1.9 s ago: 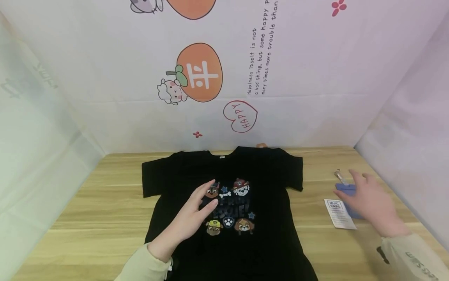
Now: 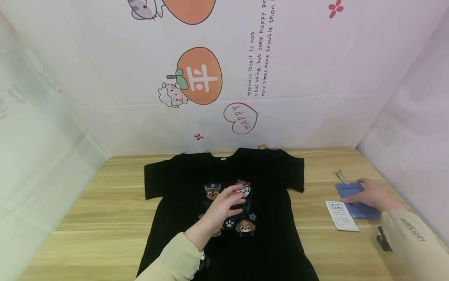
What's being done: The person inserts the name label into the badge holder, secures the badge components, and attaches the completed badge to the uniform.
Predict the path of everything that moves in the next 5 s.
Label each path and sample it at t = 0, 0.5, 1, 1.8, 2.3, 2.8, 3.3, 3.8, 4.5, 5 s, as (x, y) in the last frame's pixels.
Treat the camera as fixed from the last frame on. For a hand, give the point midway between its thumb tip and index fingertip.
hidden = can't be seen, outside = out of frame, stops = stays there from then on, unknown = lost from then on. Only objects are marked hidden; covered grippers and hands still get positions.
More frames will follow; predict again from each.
blue plastic badge holder: (358, 201) (359, 201) (363, 199) (354, 185) (325, 182) (295, 186) (277, 192) (269, 193) (262, 196) (256, 196)
clear badge strap with metal pin: (341, 176) (342, 177) (349, 177) (346, 163) (317, 158) (290, 159) (275, 162) (273, 164) (274, 167) (272, 170)
left hand: (247, 190) (255, 189) (261, 189) (268, 190) (266, 190) (267, 192) (269, 195) (266, 197) (258, 198) (249, 196)
right hand: (357, 190) (360, 189) (369, 185) (358, 171) (331, 168) (304, 170) (289, 174) (284, 177) (280, 182) (294, 178)

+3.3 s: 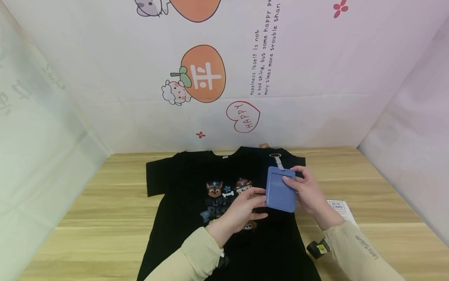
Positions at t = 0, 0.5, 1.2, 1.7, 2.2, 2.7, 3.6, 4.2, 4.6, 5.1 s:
blue plastic badge holder: (281, 190) (272, 191) (265, 194) (259, 194) (253, 202) (244, 210) (242, 222) (241, 223) (245, 215) (243, 212)
clear badge strap with metal pin: (278, 161) (276, 163) (277, 166) (275, 168) (274, 179) (271, 190) hidden hidden (275, 216) (272, 223)
left hand: (271, 194) (269, 196) (260, 196) (252, 194) (244, 198) (234, 203) (233, 213) (233, 213) (227, 204) (232, 203)
right hand: (292, 173) (286, 176) (283, 181) (296, 176) (299, 181) (282, 195) (261, 220) (262, 223) (262, 215) (260, 211)

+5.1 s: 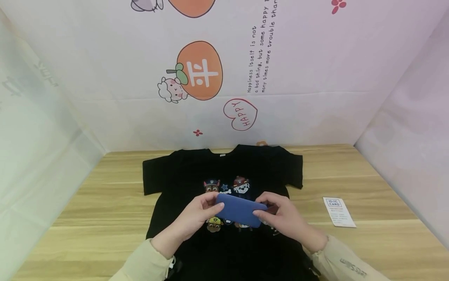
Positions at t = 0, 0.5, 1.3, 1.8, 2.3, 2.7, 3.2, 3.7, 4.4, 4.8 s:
blue plastic badge holder: (241, 211) (236, 210) (228, 197) (228, 198) (227, 197) (230, 198) (234, 196) (237, 206) (239, 212) (239, 210)
clear badge strap with metal pin: (270, 221) (267, 228) (260, 207) (257, 204) (257, 201) (255, 195) (254, 193) (244, 201) (241, 208) (242, 203)
left hand: (230, 201) (231, 200) (222, 190) (222, 189) (221, 188) (219, 189) (227, 188) (241, 194) (247, 199) (246, 197)
right hand: (257, 209) (254, 208) (267, 199) (265, 208) (268, 205) (267, 198) (266, 195) (252, 202) (246, 211) (247, 206)

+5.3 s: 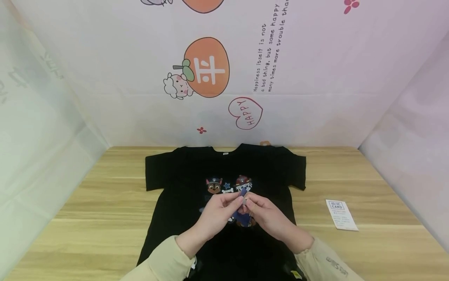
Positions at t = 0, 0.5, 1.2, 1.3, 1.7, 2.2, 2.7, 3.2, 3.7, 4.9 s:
blue plastic badge holder: (243, 211) (243, 209) (241, 204) (240, 202) (241, 198) (235, 199) (233, 206) (237, 212) (235, 213) (216, 208)
clear badge strap with metal pin: (245, 201) (245, 201) (248, 197) (247, 197) (251, 197) (254, 197) (254, 199) (261, 200) (260, 203) (256, 204)
left hand: (250, 196) (250, 199) (246, 193) (246, 192) (249, 196) (243, 193) (239, 197) (234, 203) (231, 204) (214, 199)
right hand: (248, 205) (249, 205) (257, 199) (257, 198) (259, 199) (265, 200) (264, 201) (267, 201) stops

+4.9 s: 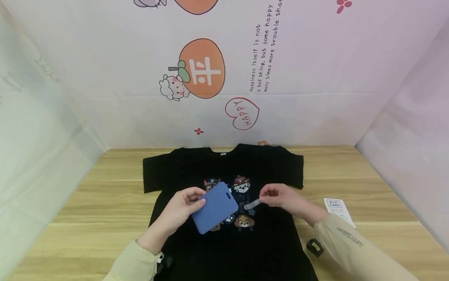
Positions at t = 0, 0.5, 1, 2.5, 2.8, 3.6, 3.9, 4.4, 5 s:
blue plastic badge holder: (214, 208) (212, 209) (213, 210) (220, 212) (222, 212) (228, 214) (230, 216) (232, 218) (234, 216)
left hand: (212, 199) (209, 201) (210, 202) (216, 203) (218, 203) (224, 204) (227, 205) (230, 207) (230, 204)
right hand: (265, 199) (261, 204) (260, 201) (258, 192) (257, 191) (258, 195) (255, 198) (254, 203) (254, 206)

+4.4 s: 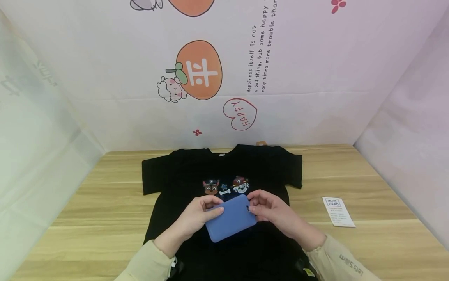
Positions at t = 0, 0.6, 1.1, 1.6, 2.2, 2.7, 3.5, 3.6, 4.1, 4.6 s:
blue plastic badge holder: (231, 219) (233, 217) (235, 212) (237, 206) stops
right hand: (252, 203) (253, 206) (257, 203) (261, 200) stops

